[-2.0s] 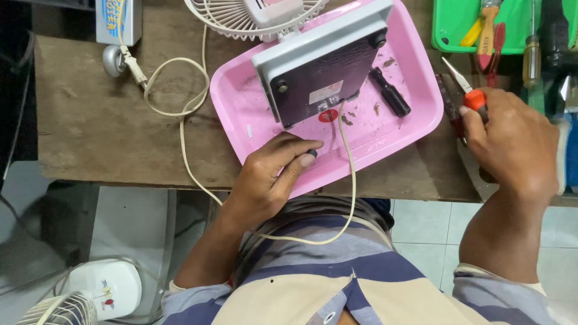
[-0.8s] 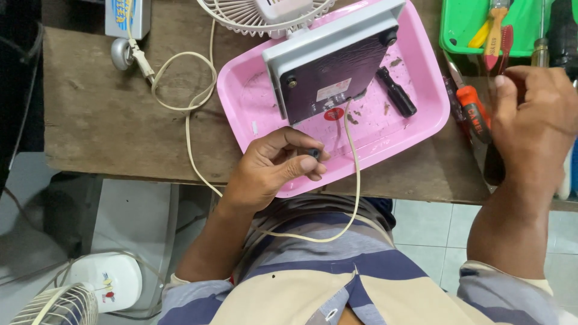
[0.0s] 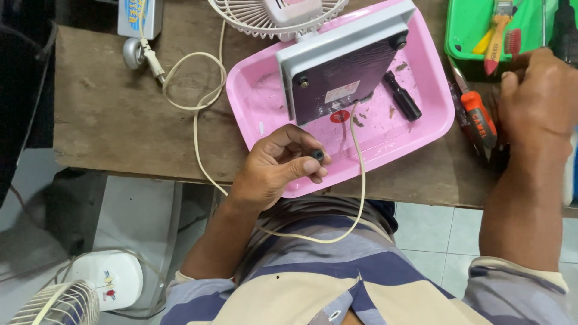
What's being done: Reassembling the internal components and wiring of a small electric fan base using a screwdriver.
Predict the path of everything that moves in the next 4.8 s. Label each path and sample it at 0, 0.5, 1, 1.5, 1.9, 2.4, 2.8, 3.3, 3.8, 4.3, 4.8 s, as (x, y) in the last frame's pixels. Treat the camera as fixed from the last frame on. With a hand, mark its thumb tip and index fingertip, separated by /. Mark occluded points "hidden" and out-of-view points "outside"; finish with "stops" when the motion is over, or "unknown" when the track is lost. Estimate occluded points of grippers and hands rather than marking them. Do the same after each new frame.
red toothbrush: (513, 49) (413, 120) (356, 146) (348, 159) (360, 149) (358, 149) (359, 142) (351, 163) (357, 150) (359, 156) (382, 147)
left hand: (317, 164)/(315, 149) (326, 165)/(324, 146) (318, 157)/(319, 142) (319, 153)/(322, 142) (317, 154)/(322, 146) (316, 153)/(320, 147) (316, 156)/(319, 144) (315, 159)/(315, 141) (310, 152)/(310, 136) (312, 156)/(310, 139) (320, 157)/(319, 135)
right hand: (513, 75)/(518, 64) (416, 137)/(417, 118) (364, 156)/(362, 143) (352, 167)/(349, 155) (366, 158)/(363, 145) (363, 157)/(358, 144) (365, 153)/(364, 141) (362, 169)/(353, 159) (369, 157)/(358, 146) (366, 164)/(358, 153) (386, 162)/(385, 144)

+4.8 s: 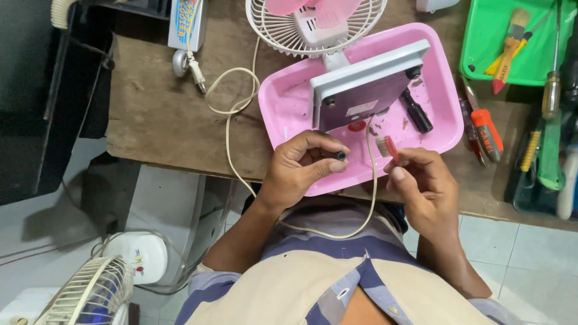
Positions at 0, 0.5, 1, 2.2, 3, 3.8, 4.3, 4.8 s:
red toothbrush: (395, 157) (378, 159) (384, 165) (396, 158) (399, 156) (390, 161) (450, 119) (439, 146)
small black rubber foot: (340, 155) (353, 160) (358, 165) (356, 157) (350, 168) (348, 158) (321, 162) (318, 153)
left hand: (341, 164)/(341, 145) (353, 168)/(352, 154) (360, 171)/(358, 158) (358, 167)/(341, 136) (351, 177)/(350, 156) (344, 161)/(347, 149) (324, 168)/(319, 164) (321, 158)/(316, 157)
right hand: (398, 170)/(398, 155) (383, 175)/(381, 149) (386, 181)/(380, 154) (400, 169)/(398, 151) (400, 165)/(398, 146) (414, 169)/(391, 155) (450, 131)/(441, 102) (417, 165)/(423, 130)

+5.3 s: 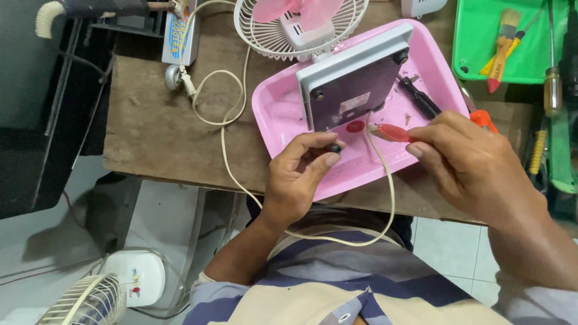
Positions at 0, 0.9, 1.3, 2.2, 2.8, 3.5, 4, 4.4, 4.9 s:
red toothbrush: (408, 137) (368, 151) (367, 148) (358, 164) (364, 156) (362, 160) (362, 159) (368, 151) (382, 145)
small black rubber foot: (334, 148) (346, 147) (348, 146) (344, 158) (345, 150) (347, 154) (346, 154) (345, 149) (342, 149)
left hand: (336, 157)/(334, 138) (349, 153)/(346, 141) (342, 151)/(342, 142) (349, 164)/(347, 148) (344, 155)/(342, 141) (344, 155)/(339, 138) (345, 157)/(340, 141) (345, 154)/(338, 140) (340, 155)/(334, 138)
right hand: (417, 147)/(409, 136) (377, 159)/(370, 131) (372, 157)/(369, 133) (361, 172)/(354, 150) (367, 164)/(365, 142) (363, 169)/(364, 145) (364, 169)/(363, 147) (369, 160)/(369, 138) (382, 153)/(384, 132)

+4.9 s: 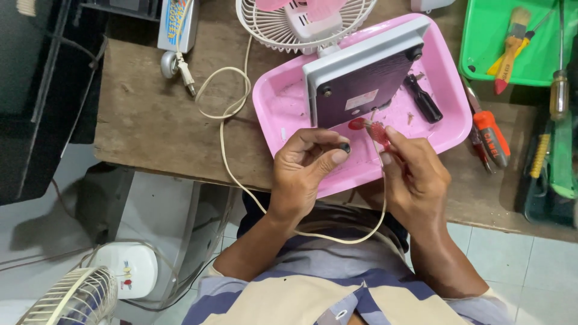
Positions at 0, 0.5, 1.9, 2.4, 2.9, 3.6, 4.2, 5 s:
red toothbrush: (387, 144) (370, 166) (395, 153) (368, 156) (364, 157) (371, 159) (369, 157) (361, 159)
left hand: (343, 153)/(337, 135) (347, 157)/(340, 138) (340, 157)/(335, 137) (347, 162)/(336, 140) (345, 160)/(334, 139) (351, 165)/(341, 146) (348, 161)/(344, 145) (350, 163)/(341, 150)
right hand: (386, 153)/(390, 130) (375, 176)/(369, 156) (397, 161)/(393, 140) (368, 165)/(368, 142) (365, 167)/(363, 146) (373, 164)/(358, 162) (371, 165)/(357, 162) (363, 164)/(364, 155)

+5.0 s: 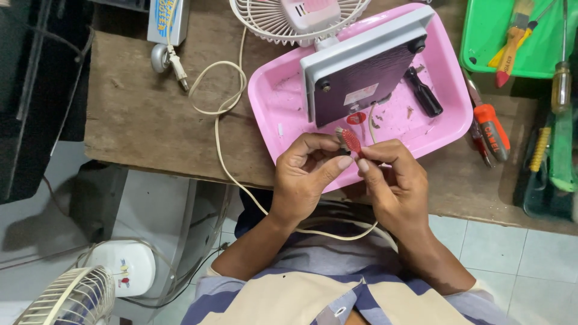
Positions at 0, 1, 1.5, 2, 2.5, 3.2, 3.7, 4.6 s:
red toothbrush: (360, 154) (371, 154) (372, 148) (375, 143) (372, 153) (373, 154) (376, 157) (391, 163)
right hand: (363, 160)/(363, 151) (374, 160)/(375, 151) (373, 155)/(376, 146) (377, 150)/(379, 143) (372, 158)/(373, 150) (374, 159)/(376, 151) (377, 163)/(379, 155) (393, 168)/(395, 161)

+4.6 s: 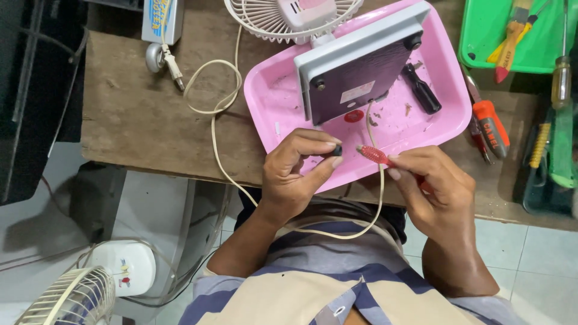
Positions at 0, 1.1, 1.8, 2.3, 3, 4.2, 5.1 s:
red toothbrush: (388, 162) (376, 163) (395, 161) (366, 163) (376, 160) (384, 160) (381, 152)
small black rubber foot: (337, 150) (342, 154) (344, 153) (349, 157) (350, 157) (350, 155) (347, 154)
left hand: (339, 161)/(331, 150) (342, 162)/(339, 151) (346, 165)/(339, 148) (348, 160)/(351, 149) (346, 158)/(352, 151) (350, 162)/(347, 145) (349, 164)/(341, 151)
right hand: (391, 167)/(393, 160) (382, 172)/(377, 164) (398, 166)/(398, 157) (369, 167)/(370, 157) (379, 166)/(379, 158) (386, 166)/(389, 157) (382, 156)/(384, 147)

